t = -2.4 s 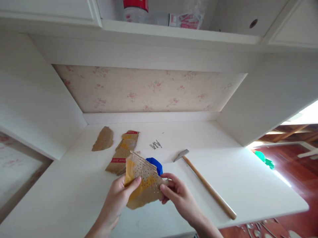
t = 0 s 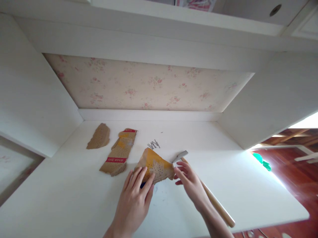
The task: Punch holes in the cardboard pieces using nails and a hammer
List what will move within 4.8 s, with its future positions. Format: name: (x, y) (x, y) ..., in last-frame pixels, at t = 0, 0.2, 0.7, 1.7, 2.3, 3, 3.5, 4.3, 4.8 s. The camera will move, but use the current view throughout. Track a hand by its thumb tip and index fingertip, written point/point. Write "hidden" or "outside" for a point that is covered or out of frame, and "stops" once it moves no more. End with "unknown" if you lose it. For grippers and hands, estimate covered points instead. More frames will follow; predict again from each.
perforated cardboard piece with yellow tape: (155, 167) (156, 166) (157, 165) (166, 166) (167, 169) (165, 168) (165, 167) (170, 169) (172, 171)
small steel nail: hidden hidden hidden (179, 154) (182, 166) (171, 165) (170, 165) (175, 165) (170, 164)
left hand: (150, 187)/(155, 174) (152, 187)/(157, 176) (151, 184)/(158, 175) (160, 183)/(166, 176) (163, 190)/(169, 182) (168, 189)/(173, 182) (169, 184)/(173, 184) (174, 165)/(176, 166) (169, 162)/(169, 162)
right hand: (177, 166)/(176, 164) (180, 151)/(178, 152) unknown

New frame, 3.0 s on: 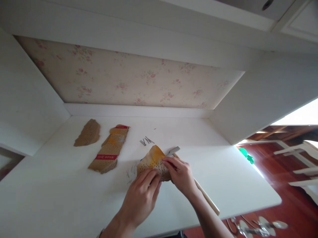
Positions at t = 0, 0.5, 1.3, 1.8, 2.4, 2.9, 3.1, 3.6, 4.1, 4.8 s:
perforated cardboard piece with yellow tape: (156, 164) (155, 163) (161, 165) (163, 167) stops
hammer with wooden handle: (195, 182) (195, 182) (195, 182) (195, 182) (195, 182) (198, 177) (203, 183) (196, 190) (188, 196) (190, 195)
left hand: (158, 185)/(163, 178) (159, 179)/(163, 180) (164, 161)/(167, 162) (160, 158)/(160, 159) (162, 160)/(161, 161) (161, 161)/(160, 162) (161, 162)/(159, 162) stops
right hand: (166, 162)/(161, 162) (166, 163)/(160, 163) (166, 164)/(164, 155) (175, 163)/(175, 158) (196, 178)/(197, 173) (191, 174)/(189, 180) (190, 172)/(190, 182) (182, 186)/(186, 197) (179, 197)/(186, 210) (180, 198)/(186, 212)

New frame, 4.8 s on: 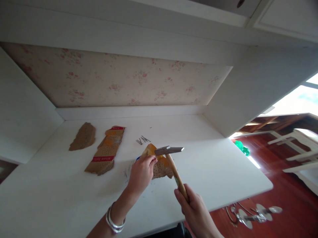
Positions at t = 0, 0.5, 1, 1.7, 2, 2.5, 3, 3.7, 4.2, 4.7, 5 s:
perforated cardboard piece with yellow tape: (159, 165) (159, 165) (159, 165) (159, 164) (159, 165) (159, 165) (158, 163) (165, 165) stops
hammer with wooden handle: (180, 185) (180, 186) (179, 186) (182, 185) (183, 186) (184, 188) (188, 177) (201, 180) (197, 179) stops
small steel nail: (156, 159) (156, 159) (156, 160) (157, 159) (157, 160) (156, 161) (156, 160) (163, 160) (162, 160) (162, 161) (165, 163)
left hand: (155, 160)/(157, 159) (155, 160)/(157, 160) (155, 160)/(156, 162) (155, 161)/(157, 161) (154, 161)/(157, 162) (154, 161)/(157, 162) (154, 160)/(157, 160) (161, 159)/(162, 160) (161, 161)/(162, 161) (162, 162)/(163, 163) (163, 163)/(164, 165)
right hand: (176, 191)/(182, 203) (175, 190)/(182, 203) (175, 192)/(181, 204) (177, 190)/(184, 204) (177, 191)/(184, 203) (177, 189)/(184, 202) (169, 166)/(175, 171) (179, 167)/(183, 173) (177, 167)/(181, 172) (179, 169)/(182, 174) (179, 171)/(182, 175)

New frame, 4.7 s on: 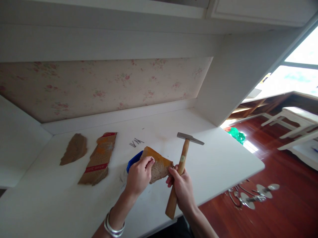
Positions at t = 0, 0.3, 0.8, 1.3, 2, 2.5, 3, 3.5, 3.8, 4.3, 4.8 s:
hammer with wooden handle: (179, 174) (179, 175) (185, 176) (186, 182) (179, 190) (179, 193) (180, 192) (181, 191) (180, 191) (181, 191) (180, 193)
right hand: (170, 166)/(174, 170) (170, 167)/(174, 171) (175, 166)/(179, 175) (177, 174)/(180, 185) (173, 197)/(183, 210) (174, 200)/(182, 213) stops

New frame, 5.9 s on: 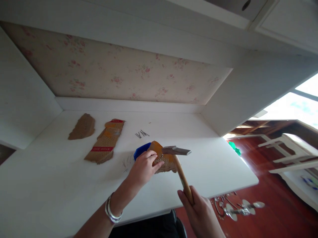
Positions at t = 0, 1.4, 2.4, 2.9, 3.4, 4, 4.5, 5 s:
hammer with wooden handle: (186, 187) hidden hidden hidden hidden (201, 194) (189, 172) (193, 170)
small steel nail: hidden hidden hidden hidden (143, 136) (138, 132) (147, 146) (140, 150)
left hand: (162, 163)/(159, 158) (163, 165)/(160, 156) (156, 153)/(155, 152) (139, 138)/(141, 138) (142, 137)/(144, 139) (141, 132)/(141, 131) (145, 145)/(146, 146) (135, 149)/(135, 149)

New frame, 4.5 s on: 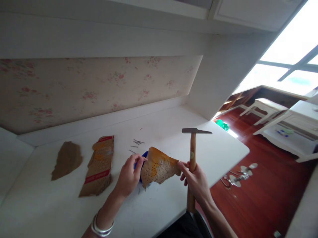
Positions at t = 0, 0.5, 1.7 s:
small steel nail: (144, 159) (138, 166) (162, 158)
left hand: (142, 159)/(143, 159) (133, 167)/(133, 165) (161, 158)/(162, 158)

